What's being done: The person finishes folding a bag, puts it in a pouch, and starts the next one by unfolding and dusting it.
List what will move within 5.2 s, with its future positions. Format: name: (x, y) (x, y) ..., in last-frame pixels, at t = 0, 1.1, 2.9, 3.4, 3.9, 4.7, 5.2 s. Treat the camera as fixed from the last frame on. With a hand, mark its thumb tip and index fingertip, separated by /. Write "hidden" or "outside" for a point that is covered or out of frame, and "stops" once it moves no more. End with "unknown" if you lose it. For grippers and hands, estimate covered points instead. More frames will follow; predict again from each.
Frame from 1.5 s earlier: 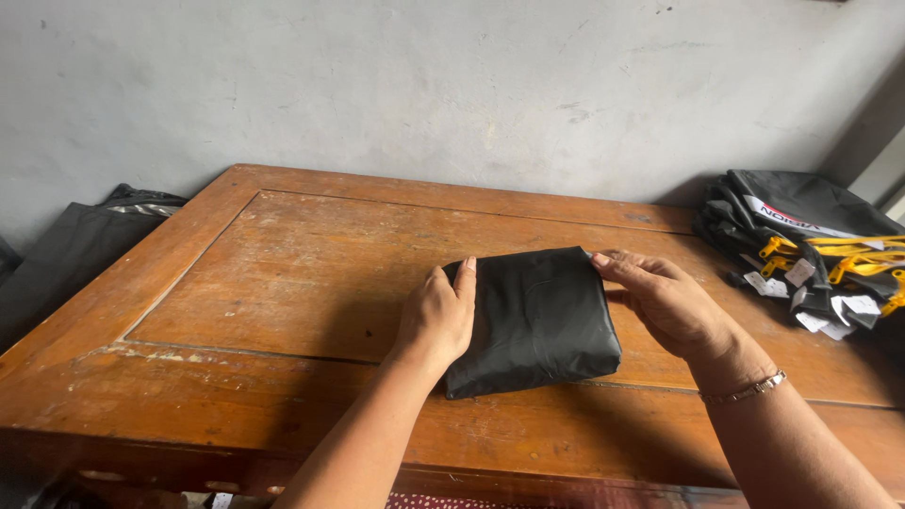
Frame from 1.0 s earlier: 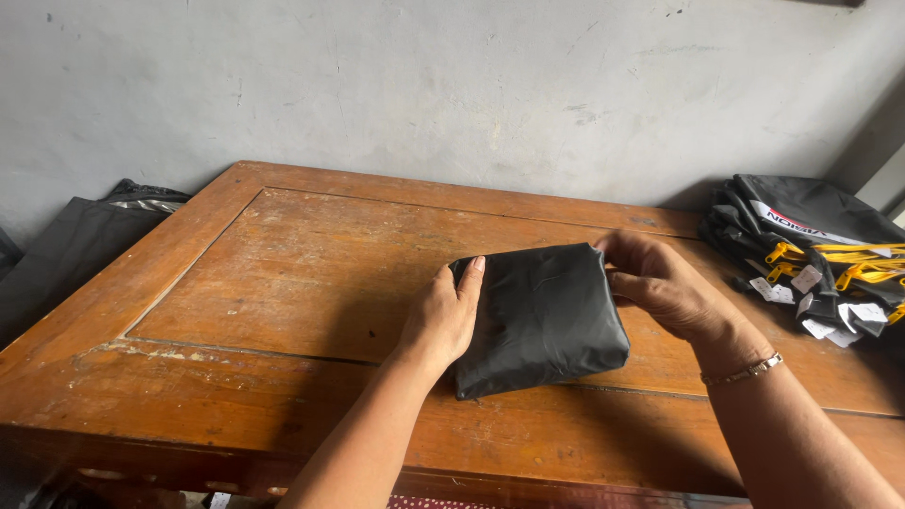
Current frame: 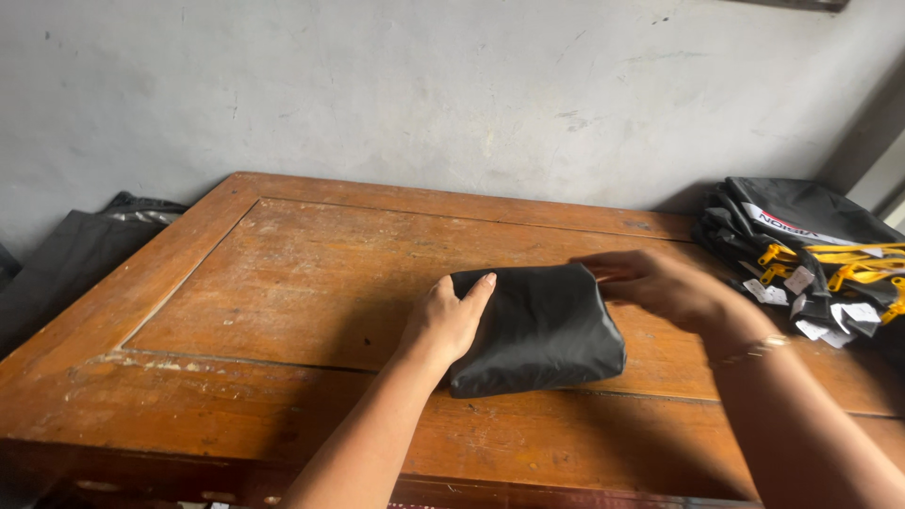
folded black bag: (537, 329) (525, 345) (569, 423) (569, 424) (554, 405) (531, 409) (530, 403)
left hand: (491, 283)/(457, 300) (510, 274)/(443, 302) unknown
right hand: (591, 297)/(574, 269) (506, 323)/(500, 296) (641, 470)/(617, 443) (641, 500)/(620, 468) (699, 485)/(664, 394) (577, 461)/(597, 363) (554, 465)/(567, 391)

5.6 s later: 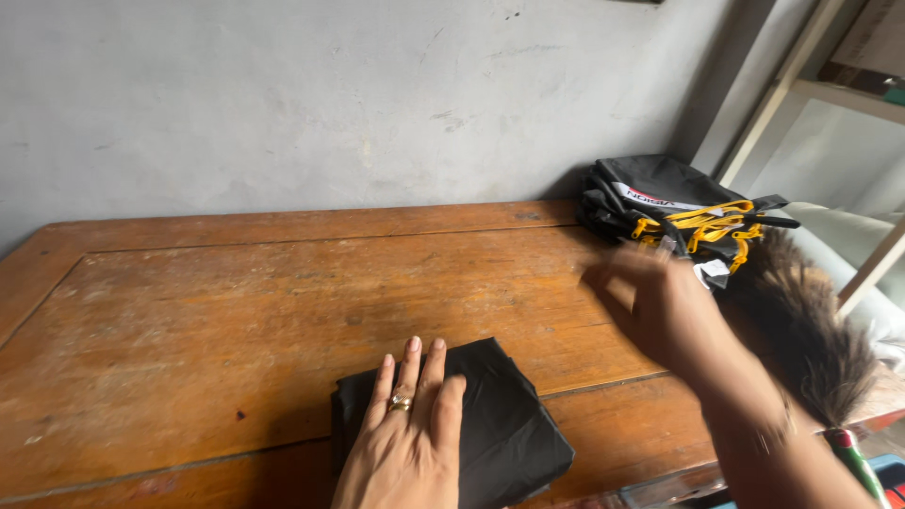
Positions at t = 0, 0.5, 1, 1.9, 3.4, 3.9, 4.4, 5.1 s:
folded black bag: (452, 428) (447, 409) (448, 410) (454, 412) (468, 430) (484, 429) (578, 452) (550, 407)
black pouch with yellow zipper: (667, 185) (667, 185) (656, 178) (640, 127) (147, 476) stops
left hand: (473, 457)/(462, 395) (461, 413)/(474, 433) (470, 424)/(480, 422) (477, 424)/(479, 442) outside/(468, 454) outside/(449, 488) outside/(395, 347) (472, 410)/(417, 384)
right hand: (598, 296)/(583, 291) (636, 233)/(648, 236) (652, 227)/(654, 222) (705, 131)/(709, 140) (550, 456)/(522, 397) (552, 439)/(521, 425) unknown

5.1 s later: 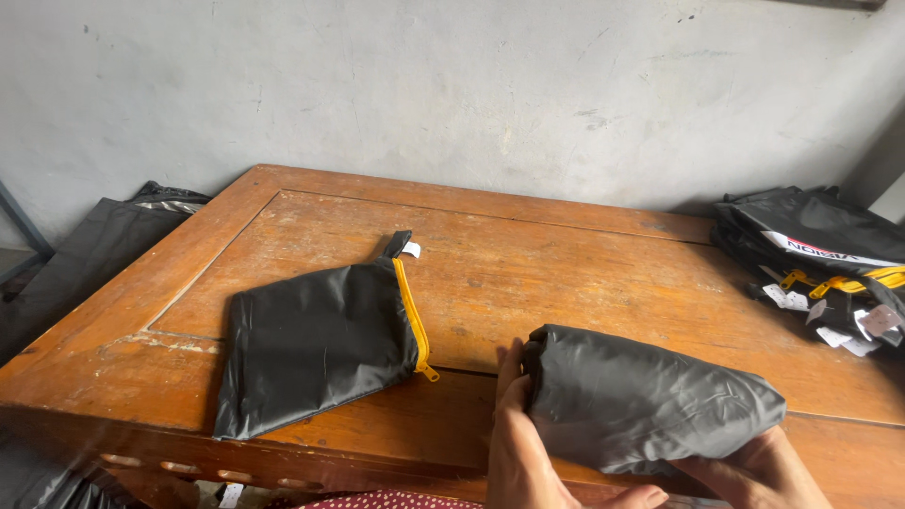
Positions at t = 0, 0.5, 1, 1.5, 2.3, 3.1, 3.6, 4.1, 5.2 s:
folded black bag: (648, 400) (655, 394) (682, 396) (661, 391) (625, 435) (643, 441) (596, 433) (578, 418) (552, 405)
black pouch with yellow zipper: (320, 344) (320, 344) (320, 344) (298, 344) (408, 316) (422, 337) (420, 342) (390, 334) (384, 329)
left hand: (570, 378)/(519, 347) (639, 464)/(556, 359) (662, 473)/(567, 378) (454, 297)/(390, 284) (462, 350)/(467, 340) (478, 406)/(469, 343) (453, 377)/(494, 344) (458, 376)/(493, 364) (482, 491)/(494, 389)
right hand: (674, 461)/(654, 421) (672, 459)/(659, 417) (683, 482)/(707, 382) (676, 450)/(693, 377) (692, 486)/(656, 429) (708, 464)/(665, 431) (620, 398)/(596, 406) (594, 381)/(582, 367) outside/(525, 410)

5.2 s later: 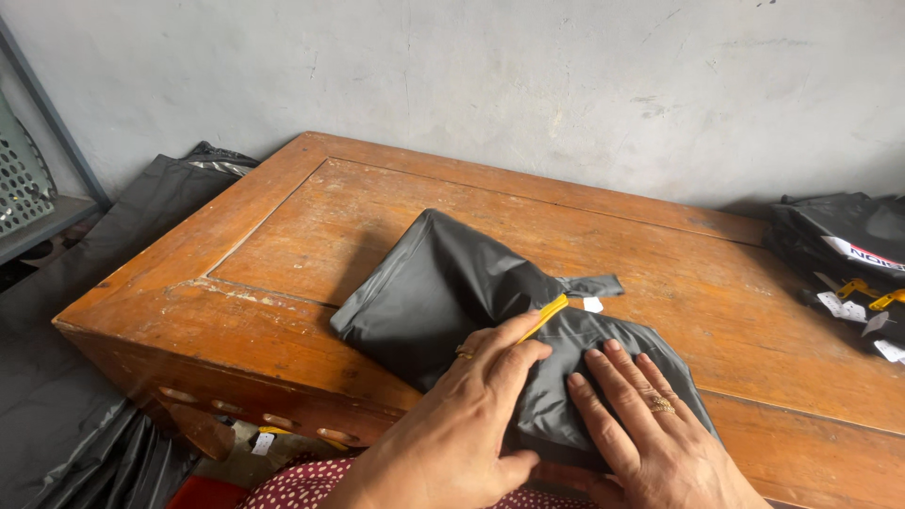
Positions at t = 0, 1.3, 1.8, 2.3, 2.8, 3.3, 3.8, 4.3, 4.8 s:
folded black bag: (601, 389) (565, 345) (576, 352) (584, 357) (606, 348) (605, 366) (611, 360) (619, 353) (625, 350)
black pouch with yellow zipper: (441, 297) (418, 302) (414, 306) (429, 307) (450, 267) (498, 226) (505, 204) (516, 184) (524, 187)
left hand: (527, 463)/(549, 366) (477, 397)/(468, 388) (468, 389)/(462, 393) (498, 407)/(485, 423) (492, 392)/(477, 382) (531, 357)/(521, 341) (542, 348)/(539, 348) (604, 325)/(582, 302) (608, 321)/(572, 332)
right hand: (558, 487)/(575, 390) (557, 415)/(522, 327) (530, 447)/(494, 367) (534, 407)/(482, 359) (566, 376)/(542, 327) (591, 383)/(610, 305) (600, 370)/(624, 290) (604, 363)/(632, 285) (611, 354)/(638, 276)

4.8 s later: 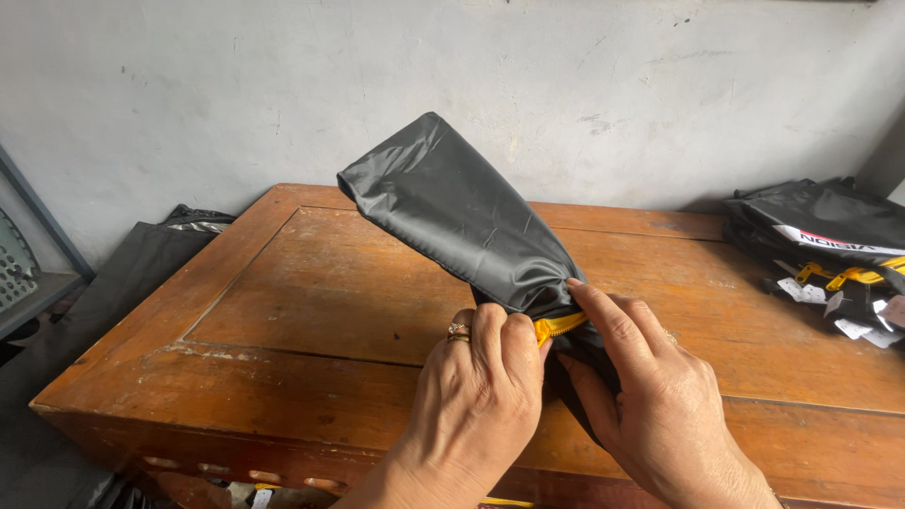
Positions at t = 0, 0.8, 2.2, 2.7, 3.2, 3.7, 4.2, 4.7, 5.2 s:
folded black bag: (580, 365) (568, 375) hidden hidden (575, 391) (559, 411) (563, 422) (573, 408) (592, 409)
black pouch with yellow zipper: (464, 223) (626, 171) (672, 376) (635, 401) (559, 316) (554, 336) (538, 346) (524, 329) (520, 329)
left hand: (551, 341)/(522, 354) (480, 269)/(463, 240) (649, 508)/(592, 350) outside/(552, 384) (565, 367)/(502, 339) (520, 420)/(508, 378) (529, 433)/(505, 422) (587, 438)/(572, 341) (568, 418)/(579, 354)
right hand: (569, 370)/(581, 293) (626, 339)/(625, 286) (713, 478)/(687, 378) (659, 471)/(642, 402) (626, 352)/(633, 391) (612, 430)/(611, 402) (622, 417)/(624, 416) (610, 398)/(603, 370) (619, 402)/(637, 424)

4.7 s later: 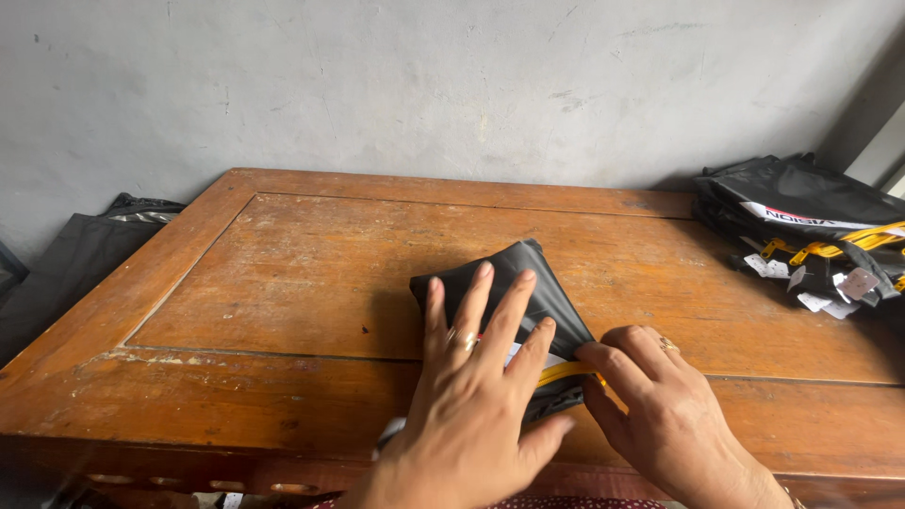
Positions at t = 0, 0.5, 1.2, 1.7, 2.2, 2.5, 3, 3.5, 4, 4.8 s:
folded black bag: (554, 397) (573, 396) (583, 394) (591, 393) hidden hidden hidden hidden hidden (493, 350)
black pouch with yellow zipper: (502, 318) (498, 317) (498, 324) (514, 326) (514, 331) (516, 330) (521, 329) (534, 336) (552, 301) (510, 364)
left hand: (569, 429)/(552, 330) (548, 406)/(558, 340) (546, 413)/(541, 401) (556, 411)/(550, 426) (582, 404)/(581, 412) (593, 436)/(587, 412) (615, 439)/(614, 389) (495, 278)/(446, 267) (522, 370)/(497, 310) (494, 324)/(529, 283)
right hand: (591, 384)/(584, 357) (600, 388)/(617, 409) (535, 348)/(513, 285) (514, 307)/(510, 274) (506, 309)/(522, 267) (509, 307)/(529, 262) (544, 317)/(535, 268) (626, 330)/(658, 290) (614, 292)/(605, 252) (489, 440)/(464, 298)

